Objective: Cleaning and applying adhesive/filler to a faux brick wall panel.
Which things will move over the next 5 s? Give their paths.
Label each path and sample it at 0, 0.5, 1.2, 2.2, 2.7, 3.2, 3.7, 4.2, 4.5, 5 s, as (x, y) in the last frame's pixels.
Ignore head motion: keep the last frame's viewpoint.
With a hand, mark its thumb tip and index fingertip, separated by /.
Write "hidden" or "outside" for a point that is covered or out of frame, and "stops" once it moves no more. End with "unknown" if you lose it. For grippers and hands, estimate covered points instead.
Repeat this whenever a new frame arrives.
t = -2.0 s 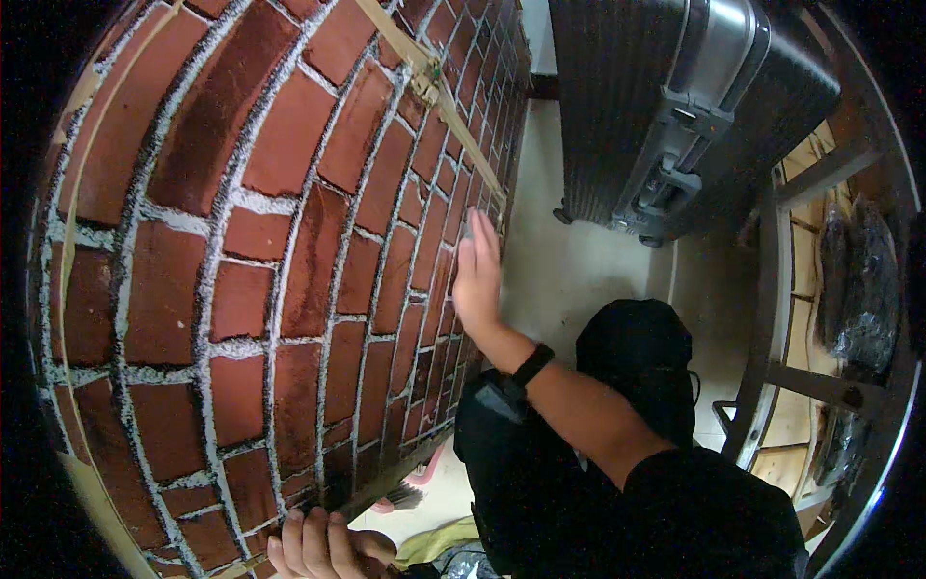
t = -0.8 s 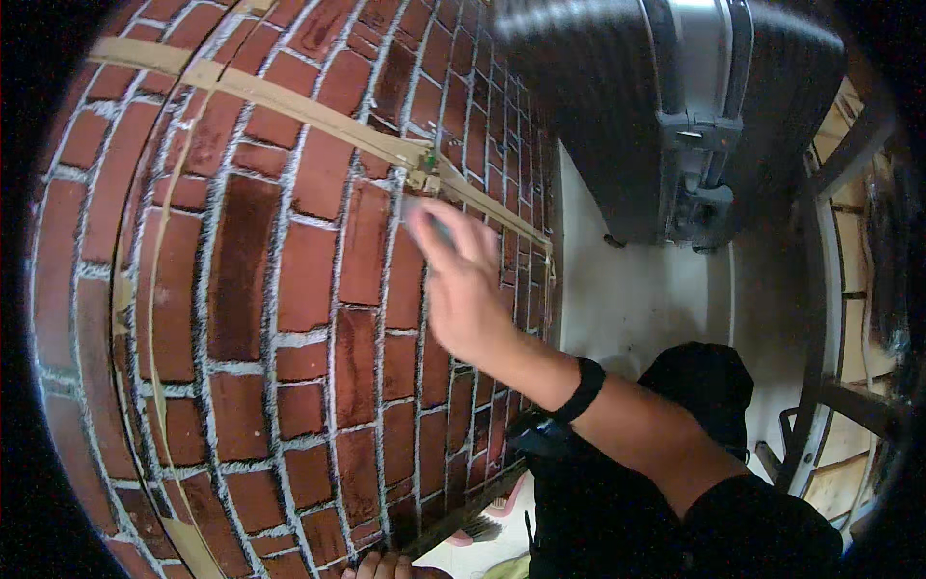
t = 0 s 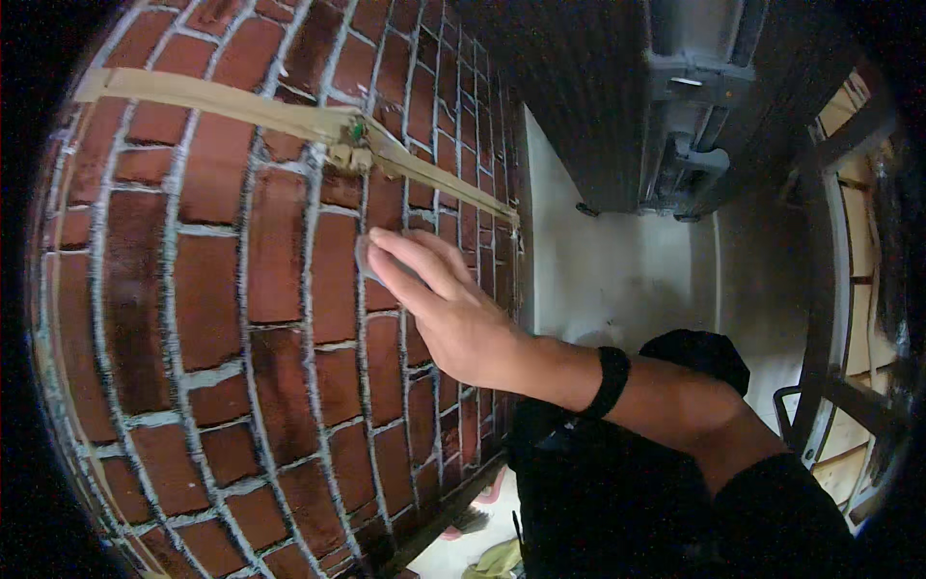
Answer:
small gray cloth: (368, 256) (378, 270) (352, 250) (438, 410) (504, 329) (367, 419) (157, 485) (257, 442) (339, 534) (194, 219)
right hand: (439, 291)/(393, 232) (402, 315)/(385, 267) (352, 334)/(361, 253) (487, 410)/(402, 396) (528, 340)/(471, 281) (413, 425)/(339, 394) (217, 512)/(167, 507) (311, 476)/(259, 481) (374, 529)/(339, 548) (243, 276)/(202, 214)

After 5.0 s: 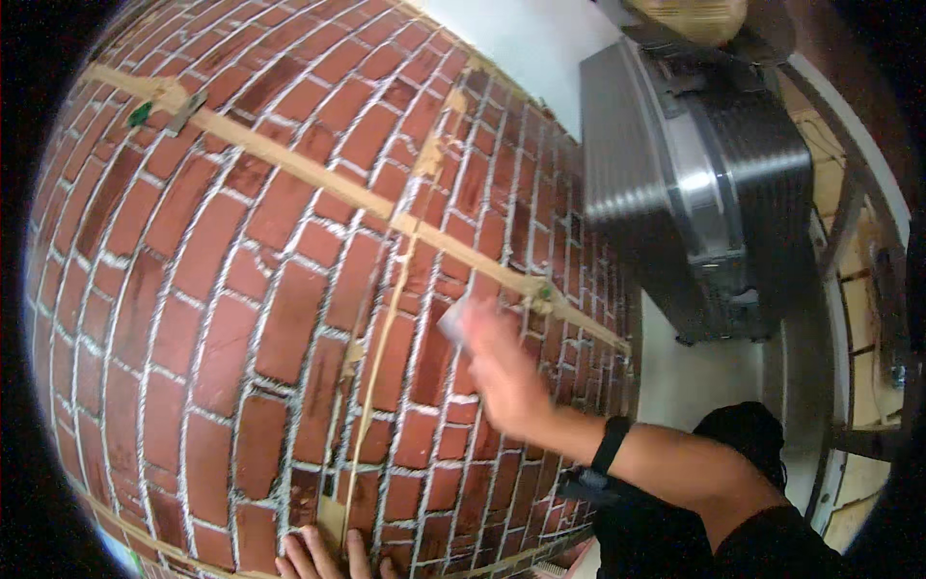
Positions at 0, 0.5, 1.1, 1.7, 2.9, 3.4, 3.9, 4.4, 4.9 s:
small gray cloth: (457, 321) (435, 186) (450, 229) (484, 121) (267, 68) (188, 42) (159, 76) (208, 14) (184, 19)
left hand: (381, 560)/(349, 529) outside outside (344, 182)/(372, 164) (434, 274)/(443, 252) (273, 250)/(305, 210) (71, 240)/(86, 188) (94, 212)/(104, 197) (92, 231)/(99, 213)
right hand: (480, 358)/(466, 321) (453, 211)/(446, 172) (451, 247)/(462, 211) (483, 130)/(492, 116) (276, 78)/(273, 57) (206, 40)/(192, 30) (166, 78)/(149, 76) (210, 16)/(208, 9) (190, 22)/(186, 12)

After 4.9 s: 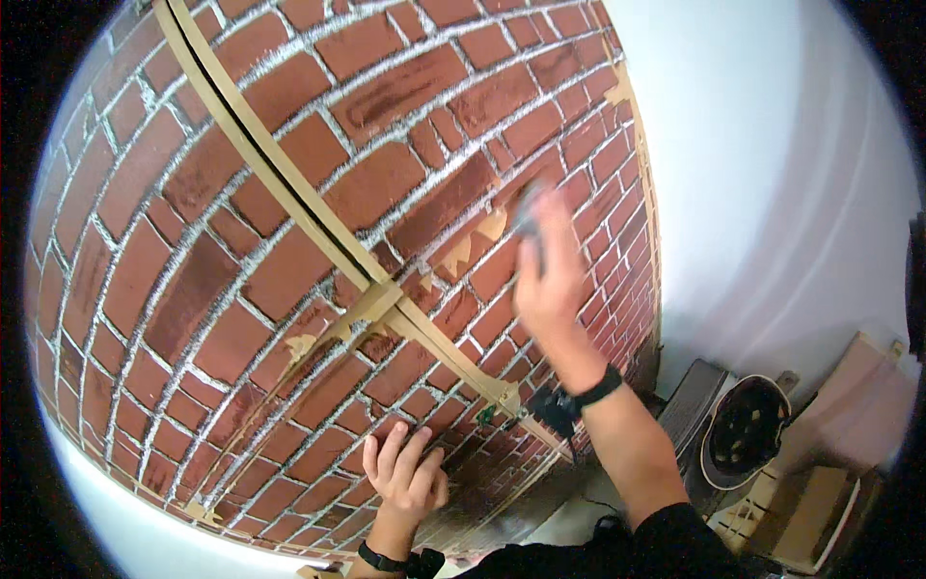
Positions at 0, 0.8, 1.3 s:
small gray cloth: (530, 213) (384, 438) outside
left hand: (432, 466)/(436, 454) (411, 536)/(412, 529) outside
right hand: (538, 240)/(536, 203) (393, 450)/(375, 435) outside

